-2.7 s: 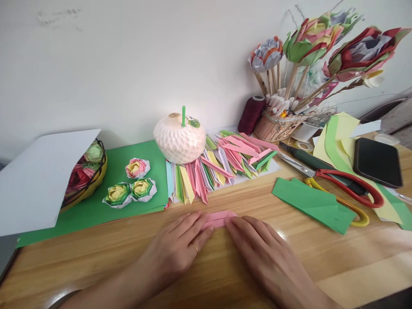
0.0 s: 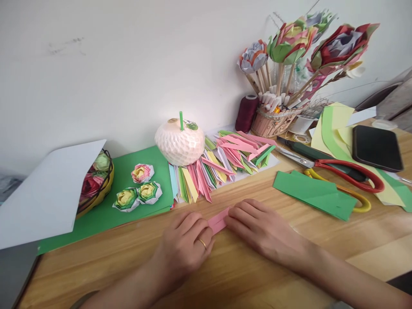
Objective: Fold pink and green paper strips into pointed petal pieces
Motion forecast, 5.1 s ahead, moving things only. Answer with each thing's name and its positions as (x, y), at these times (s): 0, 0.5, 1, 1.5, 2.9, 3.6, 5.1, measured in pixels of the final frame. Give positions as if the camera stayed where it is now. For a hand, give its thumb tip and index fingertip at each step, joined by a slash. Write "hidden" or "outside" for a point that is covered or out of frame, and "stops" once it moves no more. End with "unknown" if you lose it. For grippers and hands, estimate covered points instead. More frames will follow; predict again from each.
pink folded paper strip: (218, 221) (214, 221) (217, 221) (215, 228) (243, 144) (255, 149) (255, 149)
green paper strip: (306, 189) (306, 189) (306, 189) (306, 189) (306, 189) (300, 187) (221, 225)
left hand: (213, 231)/(212, 233) (205, 219)/(202, 226) (208, 220)/(207, 230) (216, 226)/(214, 233) (197, 224)/(205, 224) (201, 231)/(213, 234) (206, 230)/(212, 234)
right hand: (233, 225)/(227, 225) (223, 209)/(225, 215) (226, 213)/(230, 219) (224, 225)/(223, 236) (263, 153)/(260, 141) (314, 195)/(306, 188) (240, 222)/(237, 229)

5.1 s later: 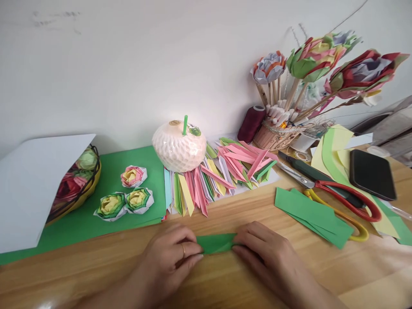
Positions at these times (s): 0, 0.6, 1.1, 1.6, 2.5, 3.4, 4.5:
left hand: (199, 250)/(205, 255) (195, 248)/(202, 232) (194, 244)/(197, 239) (199, 237)/(200, 240) (193, 244)/(194, 248) (193, 245)/(195, 254) (201, 281)/(210, 252)
right hand: (237, 243)/(233, 251) (242, 238)/(235, 232) (239, 234)/(232, 229) (240, 234)/(236, 232) (244, 235)/(239, 231) (246, 236)/(239, 232) (216, 302)/(209, 252)

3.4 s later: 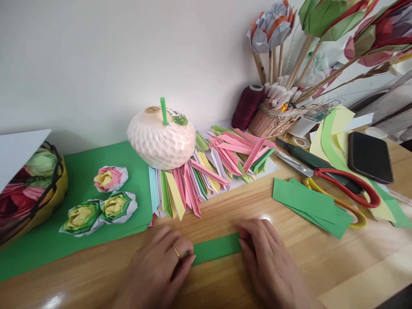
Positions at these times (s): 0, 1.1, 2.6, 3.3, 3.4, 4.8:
green paper strip: (216, 248) (216, 248) (214, 250) (238, 249) (243, 258) (227, 233)
left hand: (186, 251)/(188, 260) (195, 293)/(204, 256) (150, 297)/(167, 291) (225, 254)/(233, 240) (230, 258)/(237, 248) (212, 283)/(213, 272)
right hand: (244, 237)/(235, 232) (213, 308)/(203, 257) (253, 286)/(243, 245) (264, 295)/(270, 253) (271, 298)/(268, 268) (229, 263)/(228, 268)

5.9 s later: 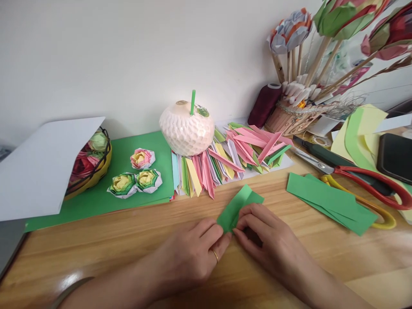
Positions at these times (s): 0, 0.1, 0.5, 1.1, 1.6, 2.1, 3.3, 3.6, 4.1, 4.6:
green paper strip: (238, 209) (238, 209) (238, 218) (244, 237) (240, 240) (240, 242) (246, 231) (238, 219) (236, 216) (233, 214)
left hand: (226, 243)/(227, 238) (225, 243)/(226, 239) (219, 229)/(222, 220) (215, 235)/(222, 222) (214, 223)/(220, 217) (214, 224)/(219, 218) (214, 231)/(227, 217) (222, 245)/(228, 240) (225, 254)/(226, 250) (225, 246)/(228, 245)
right hand: (238, 225)/(239, 234) (239, 226)/(240, 235) (244, 236)/(234, 235) (235, 209)/(234, 207) (232, 209)/(230, 212) (237, 219)/(229, 221) (269, 261)/(256, 259) (250, 247)/(241, 245) (243, 234)/(244, 241) (240, 229)/(243, 237)

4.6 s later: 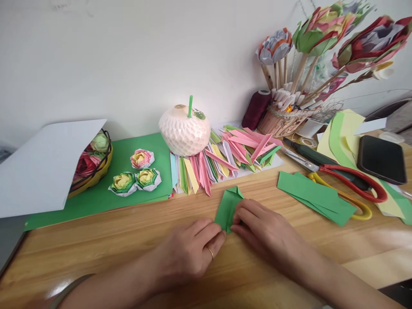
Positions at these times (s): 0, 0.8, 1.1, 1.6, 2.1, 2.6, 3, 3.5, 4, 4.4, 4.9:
green paper strip: (229, 209) (227, 210) (228, 209) (236, 217) (234, 223) (233, 226) (234, 226) (235, 222) (221, 217) (221, 214) (221, 212)
left hand: (221, 238)/(224, 238) (221, 242)/(225, 237) (227, 239)/(222, 240) (216, 220)/(216, 216) (210, 217)/(217, 210) (211, 215)/(216, 209) (208, 216)/(217, 209) (208, 218)/(215, 211) (209, 224)/(211, 223) (205, 220)/(207, 224) (208, 217)/(209, 224)
right hand: (235, 223)/(238, 230) (238, 222)/(240, 231) (238, 222)/(239, 230) (240, 242)/(224, 233) (229, 203)/(226, 205) (227, 208)/(218, 209) (228, 210)/(220, 209) (259, 209)/(247, 208) (249, 219)/(237, 217) (241, 221)/(232, 216) (241, 216)/(240, 222)

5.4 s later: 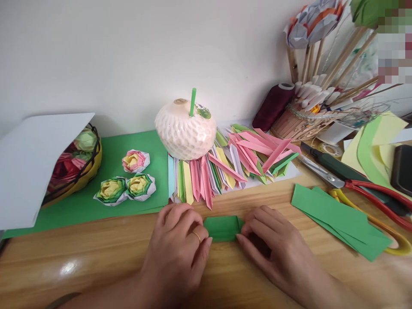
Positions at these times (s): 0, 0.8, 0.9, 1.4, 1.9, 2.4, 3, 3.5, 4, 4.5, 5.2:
green paper strip: (221, 228) (222, 228) (222, 228) (221, 230) (222, 233) (220, 233) (213, 258) (217, 244) (217, 243) (218, 236) (217, 232)
left hand: (208, 230)/(209, 241) (208, 228)/(206, 238) (207, 228)/(206, 237) (210, 232)/(216, 238) (207, 256)/(215, 246) (202, 262)/(204, 252) (208, 252)/(215, 233) (200, 238)/(208, 240) (199, 249)/(201, 252) (201, 242)/(200, 251) (195, 237)/(196, 244)
right hand: (241, 230)/(246, 242) (242, 226)/(247, 240) (241, 226)/(246, 239) (245, 245)/(235, 243) (259, 260)/(235, 241) (265, 250)/(238, 241) outside (245, 261)/(229, 238) (240, 243)/(238, 248) (238, 235)/(237, 243) (239, 229)/(241, 237)

